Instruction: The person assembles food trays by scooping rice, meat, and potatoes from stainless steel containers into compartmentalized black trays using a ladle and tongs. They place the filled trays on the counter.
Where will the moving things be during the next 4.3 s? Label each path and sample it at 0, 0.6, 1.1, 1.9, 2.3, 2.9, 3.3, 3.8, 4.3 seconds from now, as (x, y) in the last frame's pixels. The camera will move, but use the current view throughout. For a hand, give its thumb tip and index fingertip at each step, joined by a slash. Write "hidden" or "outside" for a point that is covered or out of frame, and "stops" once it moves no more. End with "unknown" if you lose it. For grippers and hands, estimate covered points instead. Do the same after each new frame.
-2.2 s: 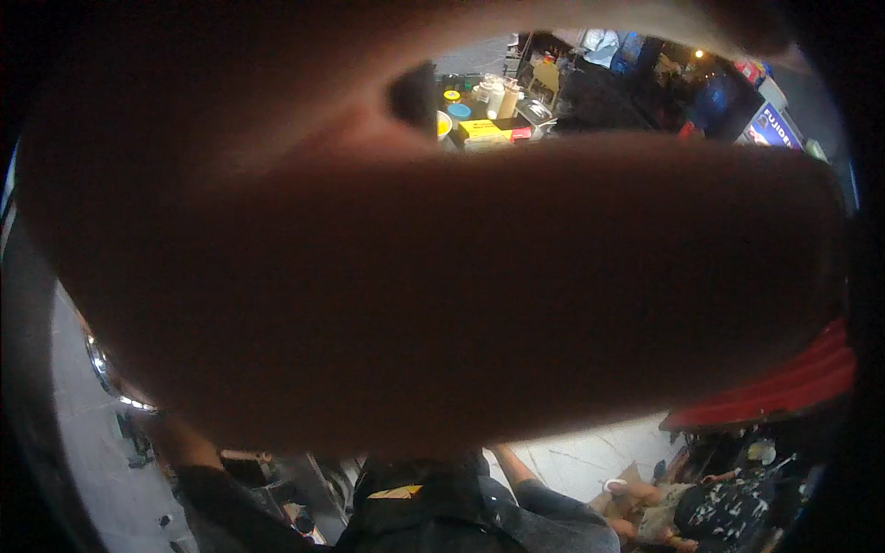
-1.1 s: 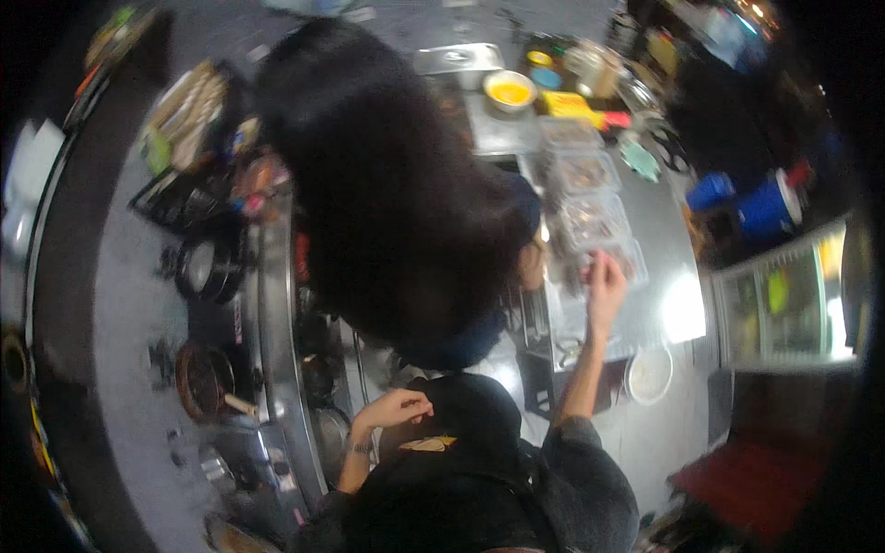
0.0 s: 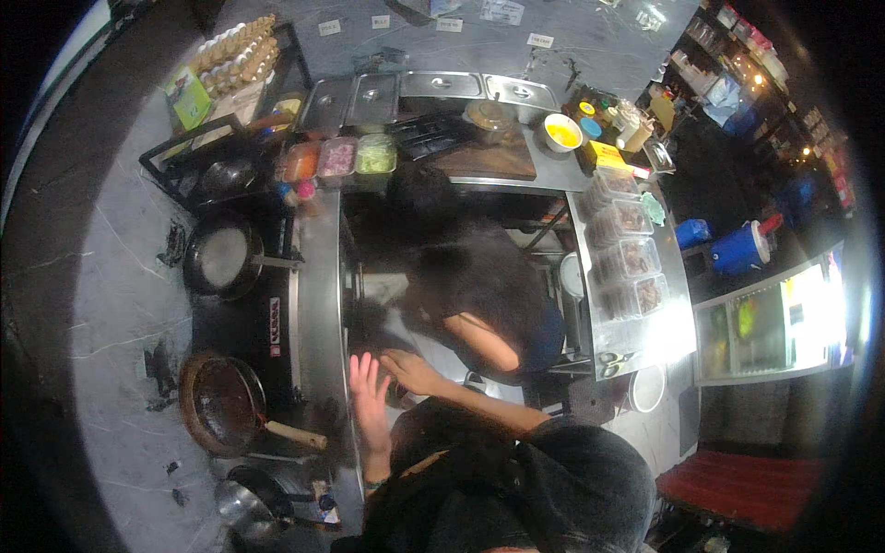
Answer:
amber glass bowl with lid: (489, 119) (489, 119) (489, 119) (489, 119) (493, 113) (515, 129) (559, 151) (570, 159) (566, 156)
left hand: (354, 384)/(361, 355) (330, 348)/(348, 328) (353, 336)/(374, 327) (370, 293)/(381, 299) (417, 195)/(406, 196) (419, 173)/(428, 182) (428, 179)/(429, 187) (416, 152)/(410, 146) (383, 99)/(377, 98)
right hand: (377, 371)/(369, 357) (346, 353)/(341, 330) (379, 316)/(381, 311) (455, 238)/(444, 245) (504, 126)/(524, 145) (520, 145)/(535, 155) (566, 175)/(578, 188) (576, 179)/(584, 191) (576, 191)/(575, 202)

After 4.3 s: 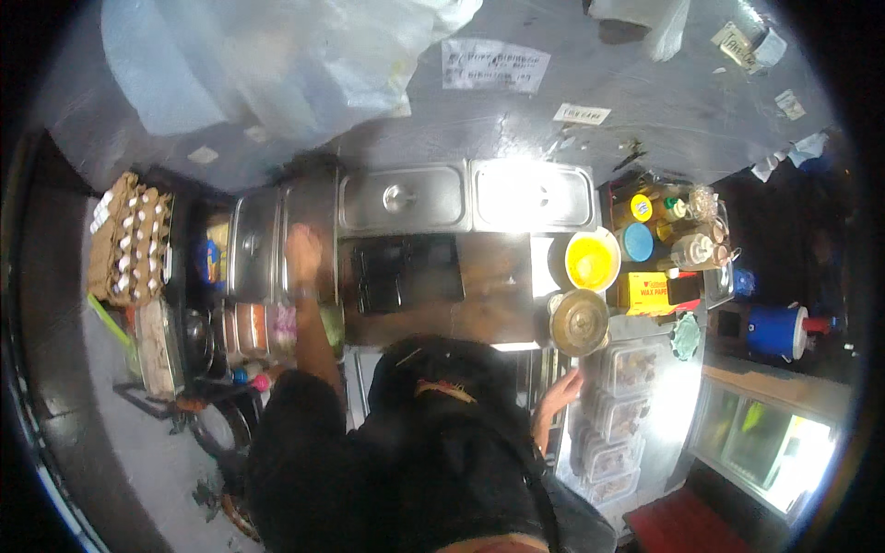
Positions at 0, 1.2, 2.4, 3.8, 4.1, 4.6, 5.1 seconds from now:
black compartment tray: (408, 272) (408, 272) (422, 263) (404, 323) (359, 328) (316, 296) (307, 255)
steel pan lid: (310, 228) (283, 230) hidden hidden hidden hidden hidden
steel pan lid: (254, 245) (254, 245) (234, 315) hidden hidden hidden hidden
black-tipped metal tongs: hidden hidden hidden (346, 225) (334, 209) (309, 183) (305, 199)
left hand: (324, 224)/(318, 219) (291, 229)/(288, 221) (239, 338)/(234, 340) (353, 360)/(350, 343) (321, 377)/(327, 370) (286, 340)/(288, 328) (271, 294)/(276, 285)
right hand: (577, 369)/(576, 369) (468, 268)/(475, 259) (376, 293)/(375, 291) (343, 229)/(351, 225) (328, 220)/(336, 209) (303, 197)/(317, 178) (309, 216)/(317, 198)

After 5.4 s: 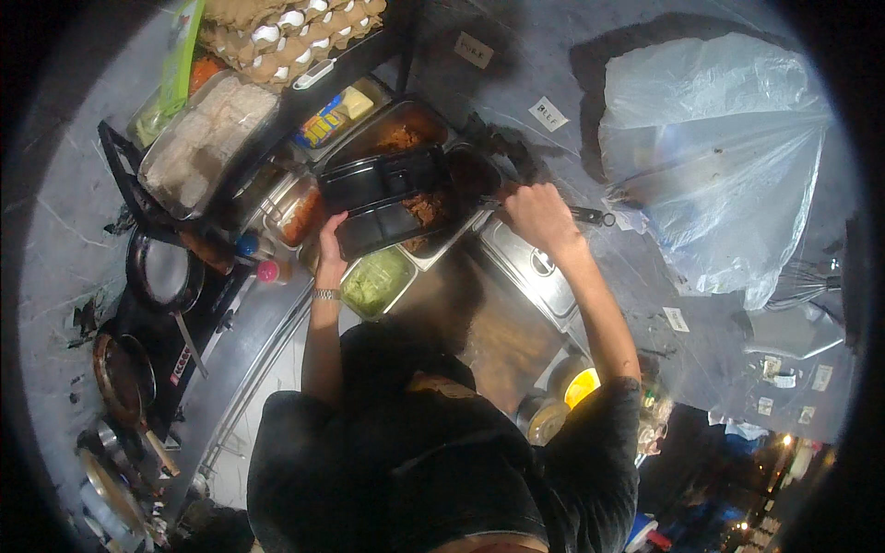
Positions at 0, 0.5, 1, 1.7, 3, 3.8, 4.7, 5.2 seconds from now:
black compartment tray: (387, 200) (384, 199) (382, 203) (349, 220) (371, 198) (393, 190) (378, 196) (385, 196)
black-tipped metal tongs: (514, 206) (501, 217) (476, 222) (481, 213) (535, 204) (488, 219) (499, 216) (502, 212)
left hand: (344, 213)/(350, 211) (338, 214)/(345, 210) (334, 219)/(341, 215) (305, 256)/(308, 246) (333, 222)/(335, 214) (351, 211)/(358, 206) (333, 218)/(343, 213) (344, 219)/(350, 215)
right hand: (503, 216)/(514, 213) (486, 227)/(499, 221) (468, 233)/(475, 220) (468, 213)/(478, 215) (526, 206)/(539, 195) (476, 222)/(491, 211) (488, 222)/(501, 218) (496, 218)/(508, 209)

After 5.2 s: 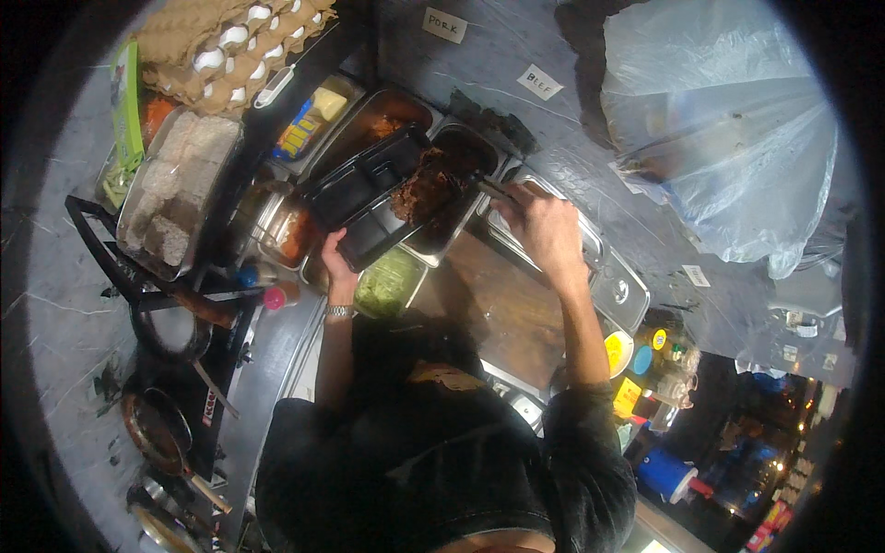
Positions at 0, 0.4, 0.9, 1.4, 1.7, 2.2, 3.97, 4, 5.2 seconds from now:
black compartment tray: (376, 196) (371, 197) (378, 201) (375, 201) (376, 197) (372, 209) (390, 207) (391, 198) (393, 173)
black-tipped metal tongs: (505, 198) (529, 192) (477, 228) (478, 219) (484, 217) (467, 242) (480, 60) (481, 52) (463, 179)
left hand: (339, 230)/(345, 223) (331, 233)/(339, 226) (333, 232)/(340, 226) (328, 236)/(336, 230) (329, 235)/(335, 228) (329, 246)/(338, 235) (328, 214)/(349, 206) (331, 205)/(353, 199) (332, 170)/(355, 162)
right hand: (500, 206)/(510, 193) (508, 196)/(523, 188) (466, 233)/(474, 231) (465, 223)/(467, 208) (470, 220)/(474, 203) (455, 255)/(460, 233) (468, 68)/(473, 53) (475, 67)/(479, 50) (448, 199)/(447, 173)

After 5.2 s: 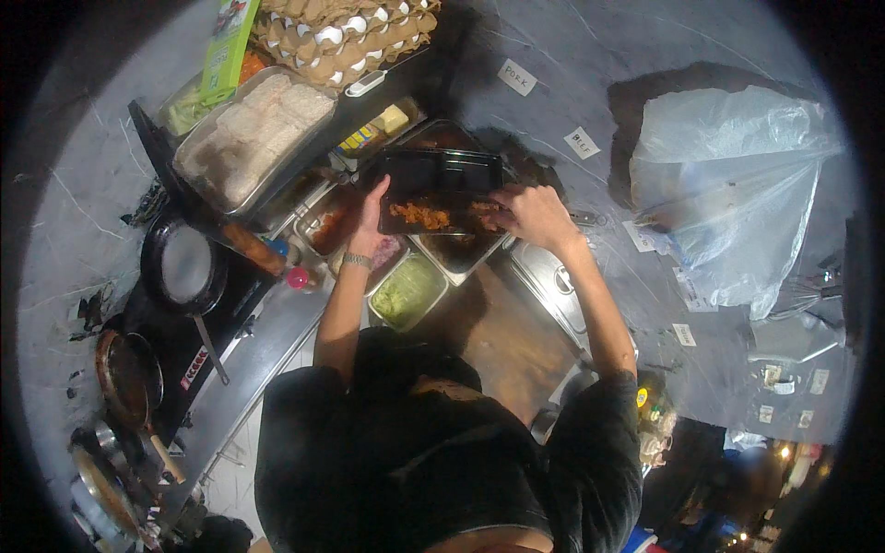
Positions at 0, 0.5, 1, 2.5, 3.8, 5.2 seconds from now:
black compartment tray: (440, 192) (441, 197) (432, 201) (390, 261) (434, 194) (422, 193)
black-tipped metal tongs: (506, 209) (463, 223) (479, 236) (494, 146) (493, 222) (484, 241)
left hand: (388, 173)/(408, 173) (387, 185)/(411, 190) (374, 191)/(399, 195) (327, 267)/(344, 262) (377, 188)/(398, 190) (365, 212)/(388, 209)
right hand: (490, 223)/(493, 201) (460, 230)/(468, 215) (470, 243)/(483, 230) (476, 151)/(495, 143) (481, 231)/(486, 220) (480, 252)/(479, 229)

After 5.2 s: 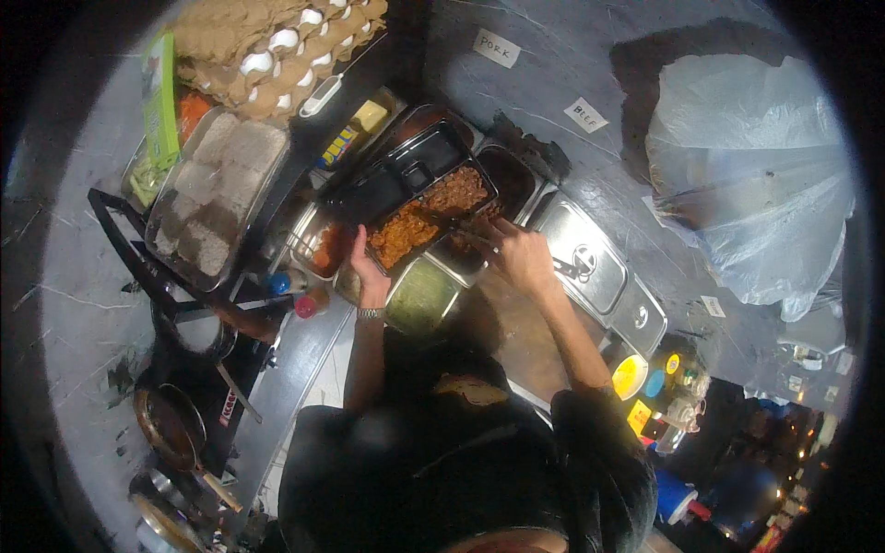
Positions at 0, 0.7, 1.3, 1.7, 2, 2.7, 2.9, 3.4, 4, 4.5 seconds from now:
black compartment tray: (413, 194) (442, 300) (410, 280) (400, 277) (396, 250) (401, 304) (403, 302) (387, 282) (407, 226) (416, 206)
black-tipped metal tongs: (487, 241) (445, 146) (432, 155) (458, 144) (499, 130) (428, 169) (409, 183) (436, 170) (503, 114) (463, 233)
left hand: (357, 228)/(380, 217) (372, 313)/(386, 307) (352, 301)/(360, 290) (341, 298)/(351, 287) (339, 272)/(356, 264) (345, 330)/(359, 321) (348, 333)/(361, 324) (330, 309)/(340, 296) (348, 235)/(370, 231) (361, 211)/(390, 210)
right hand: (485, 253)/(480, 228) (446, 147)/(452, 148) (432, 160)/(436, 161) (451, 152)/(466, 149) (471, 139)/(497, 130) (420, 181)/(423, 174) (408, 187)/(411, 185) (438, 174)/(448, 165) (500, 128)/(506, 112) (456, 248)/(470, 223)

